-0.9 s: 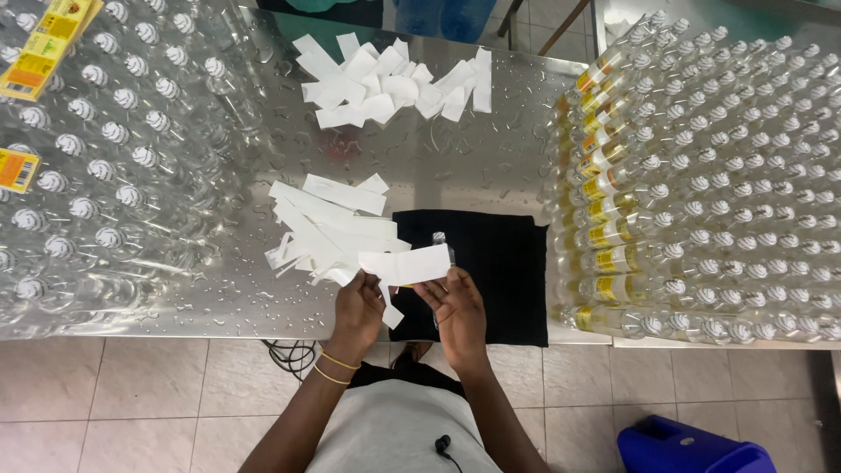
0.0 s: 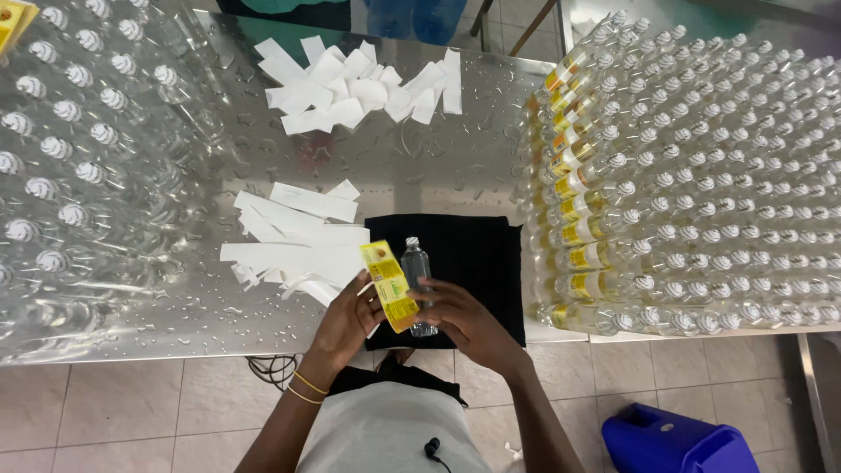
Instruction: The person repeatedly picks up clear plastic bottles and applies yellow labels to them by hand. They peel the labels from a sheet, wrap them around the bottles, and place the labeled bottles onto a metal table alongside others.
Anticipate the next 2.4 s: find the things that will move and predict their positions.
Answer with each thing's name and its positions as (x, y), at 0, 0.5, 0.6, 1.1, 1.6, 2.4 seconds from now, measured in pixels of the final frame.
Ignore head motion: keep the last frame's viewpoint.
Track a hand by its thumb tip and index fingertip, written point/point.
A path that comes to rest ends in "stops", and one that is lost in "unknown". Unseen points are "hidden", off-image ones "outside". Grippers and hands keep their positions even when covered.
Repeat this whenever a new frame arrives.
yellow bottle label: (389, 285) (426, 290) (427, 299) (419, 310) (419, 311) (422, 302)
left hand: (362, 274)/(385, 269) (413, 290)/(411, 297) (419, 295)/(415, 304) (408, 310)/(401, 318) (409, 310)/(401, 316) (416, 302)/(407, 305)
right hand: (429, 323)/(411, 320) (452, 331)/(449, 308) (455, 316)/(444, 306) (439, 306)/(437, 308) (439, 308)/(437, 309) (428, 316)/(456, 294)

